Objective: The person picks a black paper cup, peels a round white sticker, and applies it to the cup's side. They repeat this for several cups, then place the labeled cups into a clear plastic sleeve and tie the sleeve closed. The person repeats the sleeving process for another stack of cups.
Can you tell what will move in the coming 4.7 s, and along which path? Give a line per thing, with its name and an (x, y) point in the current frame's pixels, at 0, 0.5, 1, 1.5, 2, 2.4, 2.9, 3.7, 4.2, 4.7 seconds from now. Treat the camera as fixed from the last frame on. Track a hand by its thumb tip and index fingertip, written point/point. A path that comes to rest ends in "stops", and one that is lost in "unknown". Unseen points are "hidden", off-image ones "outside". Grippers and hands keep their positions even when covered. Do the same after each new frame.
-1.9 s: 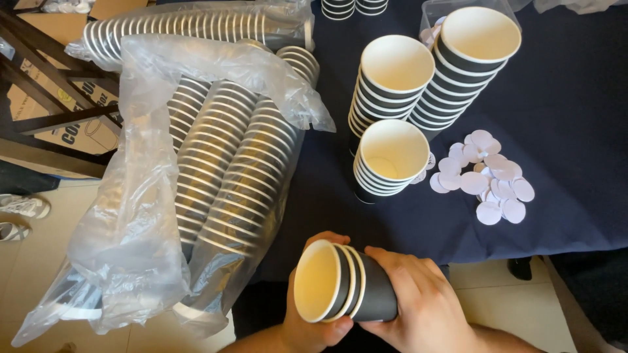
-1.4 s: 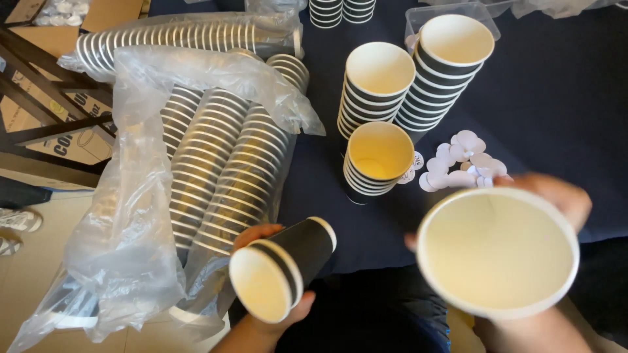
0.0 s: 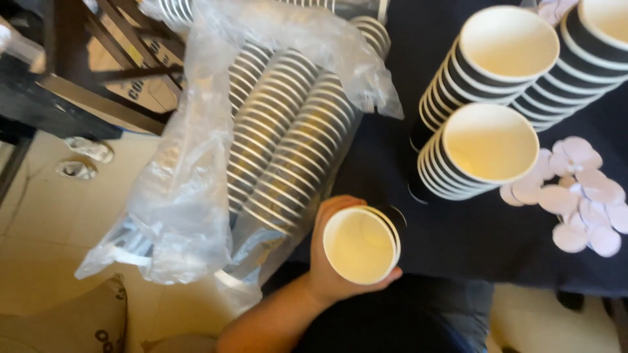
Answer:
black paper cup: (374, 238) (385, 232) (390, 222) hidden hidden hidden hidden hidden hidden hidden
black paper cup: (360, 245) (383, 227) (391, 212) stops
round white logo sticker: hidden hidden hidden (494, 233) (402, 272) (405, 281) (405, 290) (429, 326) (425, 335) (418, 331)
left hand: (393, 270)/(352, 206) (412, 275)/(376, 191) (413, 245)/(368, 177) (407, 272)/(361, 222) (397, 272)/(395, 270) (395, 270)/(398, 269) (394, 277)/(398, 276) (414, 317)/(405, 319) (410, 332)/(412, 320) (404, 330)/(401, 331)

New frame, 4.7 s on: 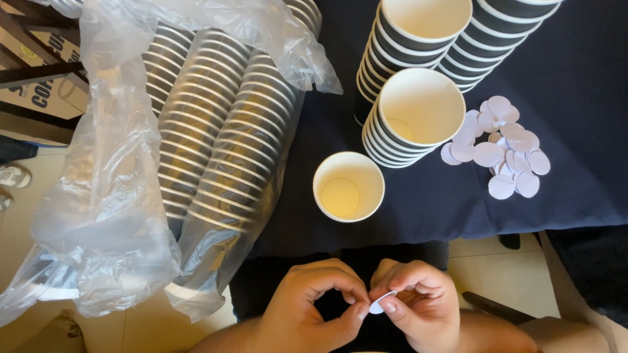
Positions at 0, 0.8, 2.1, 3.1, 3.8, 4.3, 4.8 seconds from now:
round white logo sticker: (382, 302) (374, 298) (379, 294) (376, 292) (375, 289) (380, 297) (381, 302)
left hand: (368, 303)/(366, 305) (364, 302)/(362, 301) (366, 297)/(366, 298) (369, 292)/(365, 294) (367, 288)/(364, 290) (369, 298)/(369, 290) (368, 301)/(369, 296)
right hand: (386, 301)/(391, 291) (377, 299)/(381, 288) (378, 296)/(384, 285) (380, 289)/(387, 282) (381, 285)/(392, 281) (379, 298)/(400, 304) (378, 305)/(393, 315)

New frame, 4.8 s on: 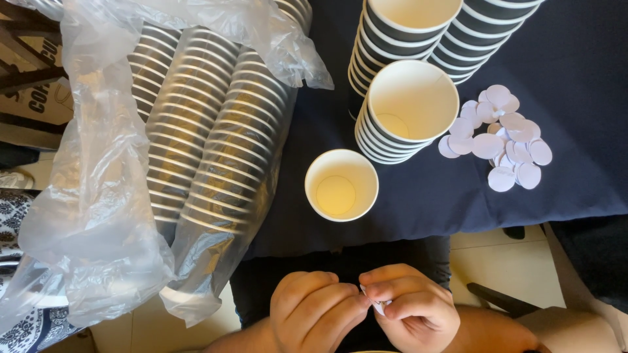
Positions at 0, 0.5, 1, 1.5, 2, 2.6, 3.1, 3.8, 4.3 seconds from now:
round white logo sticker: (376, 303) (375, 308) (375, 306) (375, 308) (373, 309) (371, 308) (370, 306) (371, 303) (390, 299)
left hand: (360, 303)/(362, 297) (358, 318)/(363, 300) (365, 312)/(365, 301) (363, 312)/(361, 304) (359, 305)/(358, 301) (363, 308)/(362, 304) (355, 301)/(350, 303) (359, 302)/(354, 296) (333, 277)/(330, 283)
right hand: (374, 305)/(389, 315) (371, 306)/(387, 317) (378, 315)/(389, 316) (376, 318)/(390, 319) (373, 315)/(386, 318) (372, 316)/(384, 319) (394, 306)/(380, 301) (383, 302)/(375, 297) (402, 286)/(402, 267)

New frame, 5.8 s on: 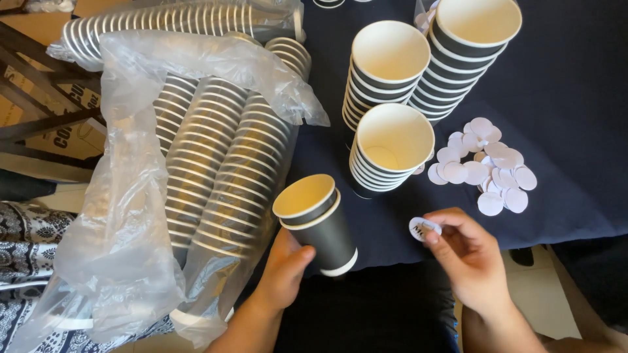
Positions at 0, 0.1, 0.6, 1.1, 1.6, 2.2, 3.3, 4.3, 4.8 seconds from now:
black paper cup: (323, 235) (316, 238) (317, 243) (325, 246) stops
black paper cup: (307, 204) (302, 200) (302, 208) (316, 212) (320, 211) (322, 216) (322, 212) stops
round white logo sticker: (423, 229) (415, 237) (393, 253) (384, 253) (385, 257) (386, 258) (374, 261) (339, 260) (338, 261)
left hand: (317, 246)/(322, 207) (300, 245)/(325, 214) (306, 248)/(330, 211) (305, 247)/(329, 213) (299, 235)/(324, 202) (300, 239)/(326, 207) (300, 237)/(325, 204) (303, 235)/(327, 203) (320, 260)/(330, 212)
right hand: (431, 234)/(428, 222) (426, 244)/(420, 228) (406, 253)/(402, 252) (399, 257)/(393, 255) (398, 257)/(391, 255) (397, 257)/(390, 254) (389, 261)/(380, 254) (352, 260)/(372, 254) (345, 259)/(368, 256)

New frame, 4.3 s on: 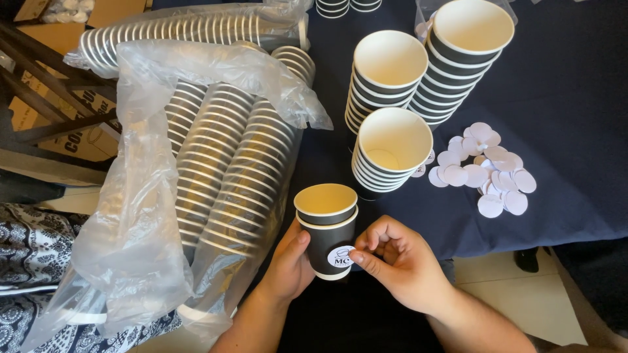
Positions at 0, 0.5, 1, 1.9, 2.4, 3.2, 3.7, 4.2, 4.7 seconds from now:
black paper cup: (329, 245) (329, 246) (329, 254) (345, 259) (346, 258) (489, 231) (426, 128) (382, 147) (323, 118)
black paper cup: (326, 206) (328, 208) (323, 217) (316, 242) (315, 244) (309, 239) (310, 243) (311, 244) (313, 251)
short stack of black paper cups: (386, 163) (386, 163) (386, 163) (386, 163) (386, 163) (386, 163) (386, 163) (375, 168) (323, 146)
round white logo sticker: (341, 257) (340, 257) (334, 269) (340, 285) hidden hidden hidden hidden hidden
left hand: (307, 231)/(330, 202) (323, 256)/(333, 210) (325, 268)/(341, 227) (316, 287)/(337, 215) (313, 283)/(332, 215) (283, 252)/(306, 203) (288, 256)/(311, 205) (292, 260)/(315, 208) (295, 272)/(317, 210)
right hand: (354, 256)/(373, 251) (347, 256)/(370, 253) (345, 260)/(364, 255) (340, 279)/(332, 231) (337, 284)/(335, 230) (443, 273)/(481, 187) (403, 166)/(453, 101) (361, 205)/(401, 143) (321, 185)/(357, 117)

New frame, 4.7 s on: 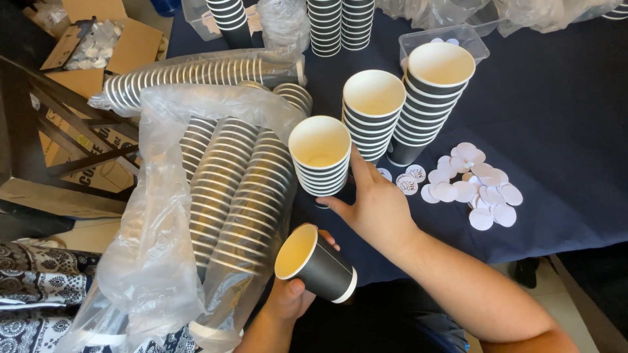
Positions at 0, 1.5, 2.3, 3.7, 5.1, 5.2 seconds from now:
black paper cup: (315, 264) (318, 262) (341, 240) (346, 219) stops
round white logo sticker: (407, 183) (413, 186) (420, 196) (350, 267) (355, 275) (354, 277)
left hand: (299, 283)/(318, 228) (306, 283)/(320, 228) (356, 266)/(321, 212) (347, 267)/(347, 265) (348, 274)/(351, 275) (348, 274)/(350, 275)
right hand: (321, 205)/(349, 144) (415, 197)/(413, 189) (419, 198)/(417, 191) (357, 279)/(351, 268) (358, 287)/(361, 284) (357, 289)/(361, 286)

